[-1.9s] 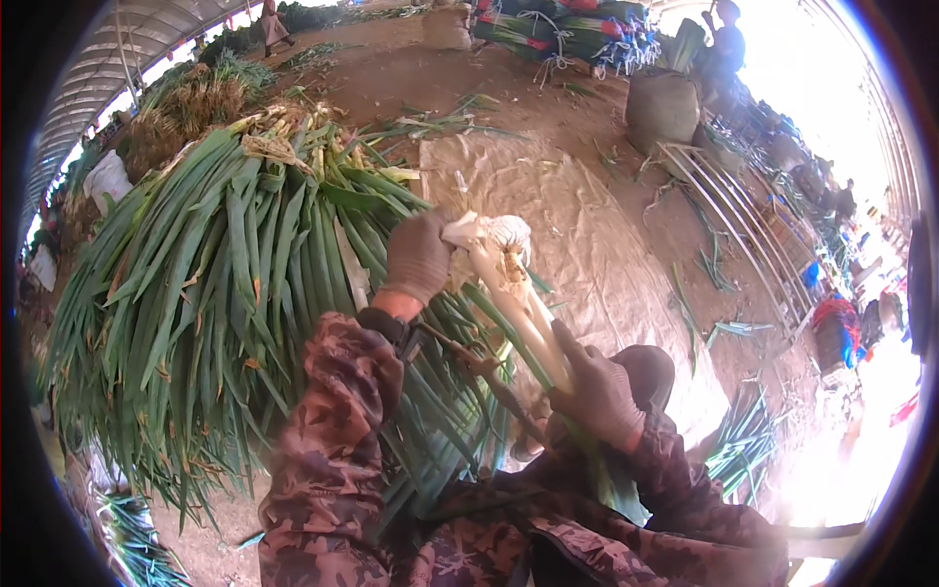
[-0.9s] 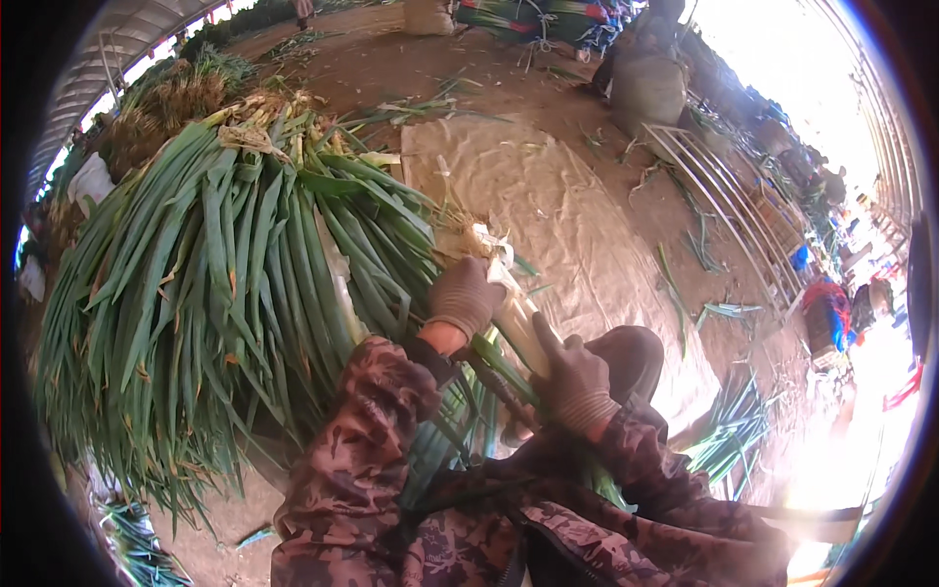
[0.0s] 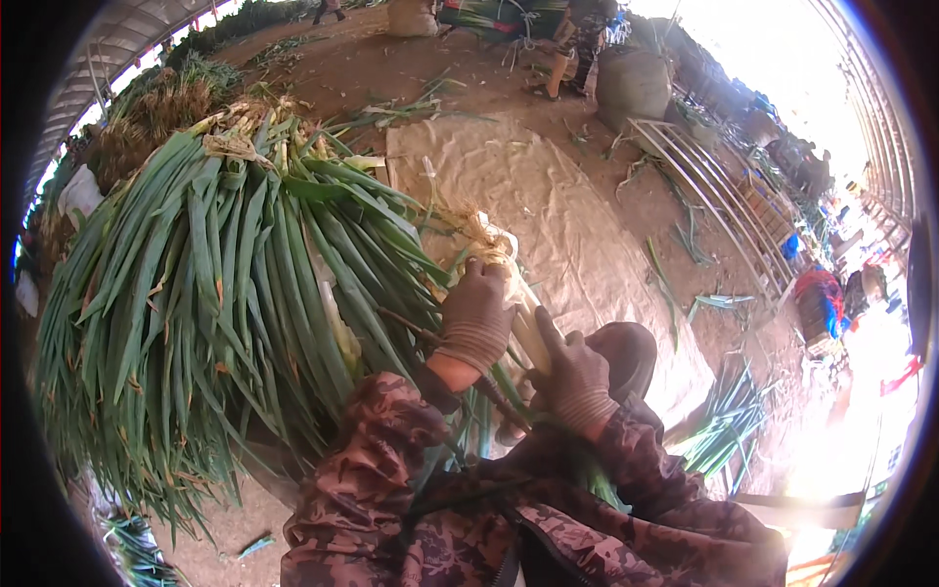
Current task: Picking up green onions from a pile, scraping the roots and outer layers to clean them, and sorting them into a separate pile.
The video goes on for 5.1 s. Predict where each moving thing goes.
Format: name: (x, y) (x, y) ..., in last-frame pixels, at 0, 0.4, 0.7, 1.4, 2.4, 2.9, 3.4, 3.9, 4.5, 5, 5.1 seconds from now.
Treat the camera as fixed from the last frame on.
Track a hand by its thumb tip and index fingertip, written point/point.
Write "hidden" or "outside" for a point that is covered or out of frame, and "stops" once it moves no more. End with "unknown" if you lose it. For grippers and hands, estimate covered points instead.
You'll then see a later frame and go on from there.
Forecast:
pair of green onions: (540, 360) (539, 364) (572, 368) (592, 370) (640, 342) (633, 339) (600, 343) (602, 358) (605, 252) (513, 298) (498, 325)
peeled onion leaf: hidden hidden (431, 277) hidden (463, 70) hidden hidden hidden hidden hidden hidden
left hand: (514, 305)/(496, 275) (481, 251)/(469, 235) (366, 152)/(352, 139) (505, 252)/(516, 234) (471, 128)/(474, 126) (560, 192)/(555, 203) (534, 207)/(540, 142) (446, 223)/(450, 218) (517, 333)/(518, 265) (546, 371)/(538, 376) (539, 378)/(532, 383)
right hand: (535, 376)/(543, 309) (534, 383)/(539, 318) (561, 383)/(577, 311) (588, 417)/(561, 348) (629, 371)/(617, 310) (619, 373)/(603, 324) (589, 363)/(583, 324) (595, 367)/(598, 310) (594, 248)/(550, 225) (515, 310)/(498, 314) (509, 319)/(494, 328)

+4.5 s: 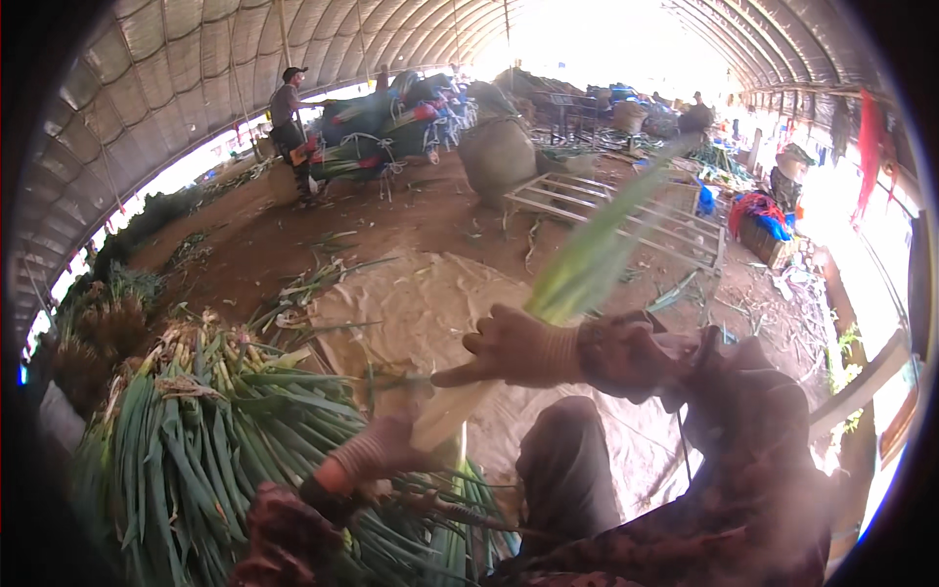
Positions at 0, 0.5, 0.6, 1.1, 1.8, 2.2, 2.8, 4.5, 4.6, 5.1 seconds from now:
pair of green onions: (491, 367) (448, 432) (455, 453) (464, 388) (433, 413) (475, 417) (737, 412) hidden hidden hidden
pair of green onions: (464, 492) (464, 492) (464, 492) (464, 492) (464, 492) (464, 492) (464, 492) (465, 465) (468, 469) (439, 406)
left hand: (450, 468)/(431, 411) (505, 475)/(503, 481) (505, 482)/(503, 487) (542, 474)/(530, 458) (433, 402)/(453, 391) (455, 398)/(461, 378) (515, 448)/(521, 423) (516, 554)/(510, 529) (518, 553)/(512, 529) (513, 535)/(504, 509)
right hand: (482, 369)/(433, 373) (465, 432)/(455, 441) (466, 441)/(459, 453) (472, 426)/(462, 404) (541, 450)/(519, 405) (596, 467)/(581, 422) (701, 489)/(722, 479) (449, 438)/(459, 432) (453, 449)/(464, 442) (420, 390)/(427, 377)

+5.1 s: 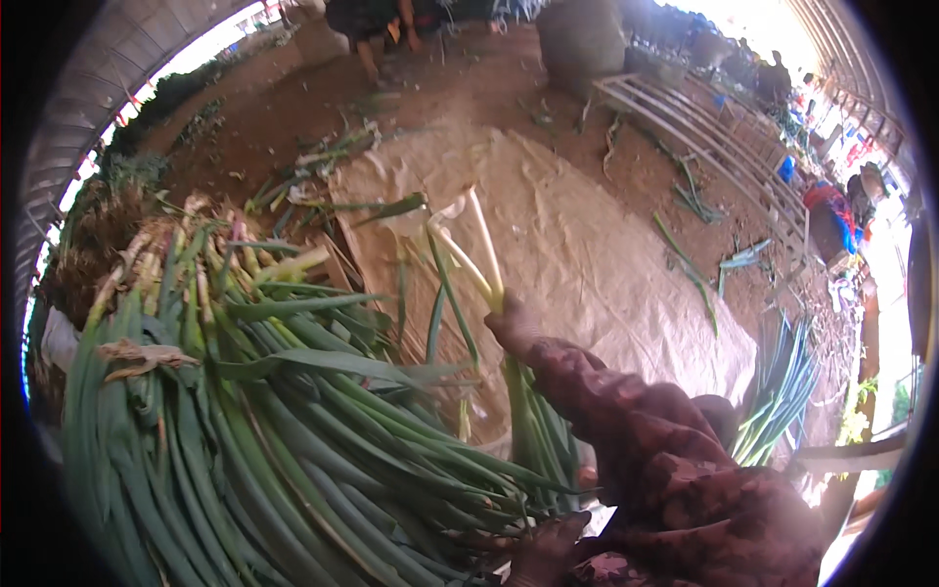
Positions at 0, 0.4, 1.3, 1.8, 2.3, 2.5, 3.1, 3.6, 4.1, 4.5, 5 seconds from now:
pair of green onions: (509, 345) (554, 350) (530, 454) (541, 394) (560, 424) (554, 414) (631, 330) (664, 311) (620, 340) (580, 389) (536, 392)
peeled onion leaf: hidden hidden hidden hidden hidden hidden (316, 150) (423, 408) (370, 142) hidden hidden
left hand: (580, 539)/(582, 512) (548, 562)/(505, 527) (377, 278)/(372, 230) (268, 225)/(239, 197) (357, 272)/(338, 241) (344, 281)/(333, 268) (149, 254)/(149, 248) (399, 417)/(406, 412) (443, 240)/(426, 236) (407, 161)/(401, 175) (375, 305)/(364, 267)
right hand: (485, 317)/(495, 298) (506, 325)/(519, 295) (498, 454)/(489, 409) (507, 399)/(513, 370) (517, 422)/(518, 391) (520, 422)/(519, 395) (575, 326)/(584, 298) (618, 312)/(623, 289) (575, 345)/(583, 319) (530, 394)/(535, 371) (520, 408)/(527, 380)

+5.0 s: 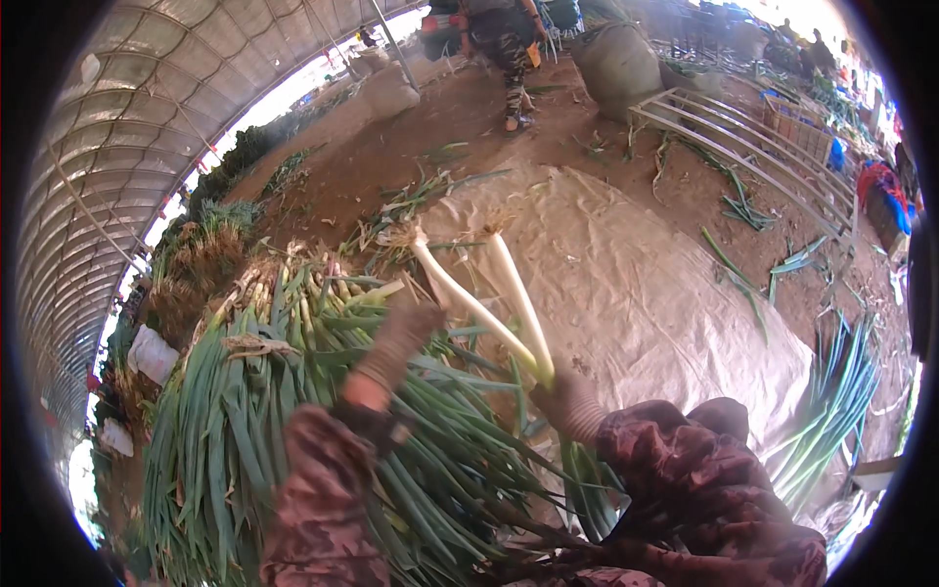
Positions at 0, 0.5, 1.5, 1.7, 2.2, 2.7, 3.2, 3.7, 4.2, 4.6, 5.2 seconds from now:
pair of green onions: (544, 379) (527, 377) (625, 345) (625, 180) (628, 189) (681, 244) (814, 468) (821, 481) hidden hidden hidden
bunch of cleaned green onions: (822, 414) (822, 414) (822, 414) (822, 414) (822, 414) (822, 414) (822, 414) (822, 414) (822, 414) (811, 460) (807, 467)
left hand: (438, 316)/(432, 292) (490, 291)/(489, 289) (620, 364)/(592, 310) (507, 384)/(447, 330) (607, 406)/(606, 364) (662, 282)/(659, 266) (557, 458)/(560, 427) (520, 432)/(548, 425) (518, 465)/(519, 443) (578, 490)/(577, 479) (633, 498)/(632, 488)
right hand: (537, 394)/(549, 375) (518, 408)/(541, 363) (644, 188)/(640, 184) (720, 6)/outside (758, 129)/(755, 117) (841, 326)/(856, 314) (765, 500)/(755, 514) (764, 497)/(769, 506) (701, 478)/(717, 469) (716, 530)/(728, 524) (745, 507)/(759, 524)

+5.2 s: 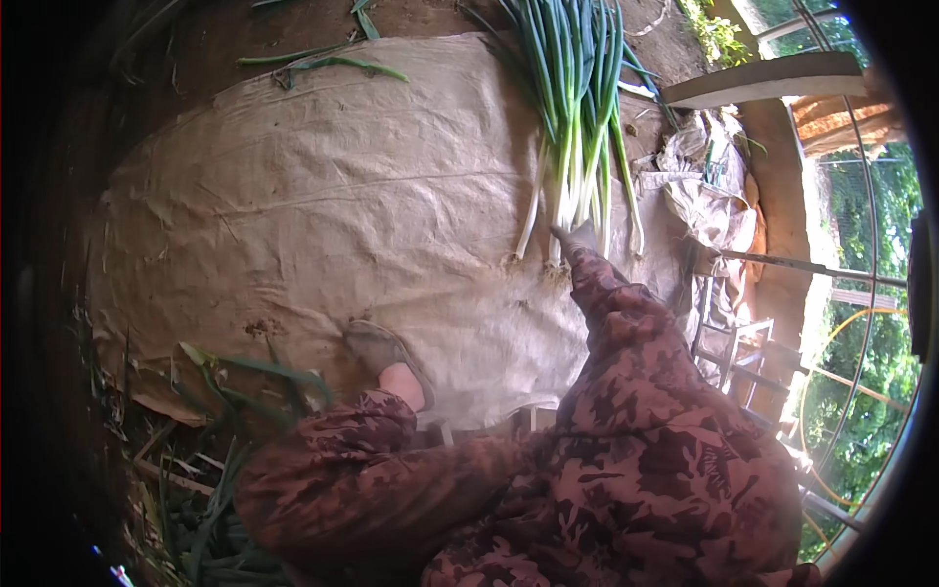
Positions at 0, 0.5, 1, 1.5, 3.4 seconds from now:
bunch of cleaned green onions: (581, 139) (573, 106) (580, 100) (586, 139) (571, 141)
left hand: (429, 360)/(420, 346) (424, 368)/(414, 355) (423, 368)/(413, 353) (422, 363)/(410, 347) (341, 472)/(318, 450)
right hand: (550, 229)/(587, 221) (547, 234)/(584, 219) (556, 241)/(587, 226) (573, 288)/(601, 269) (587, 282)/(599, 271)

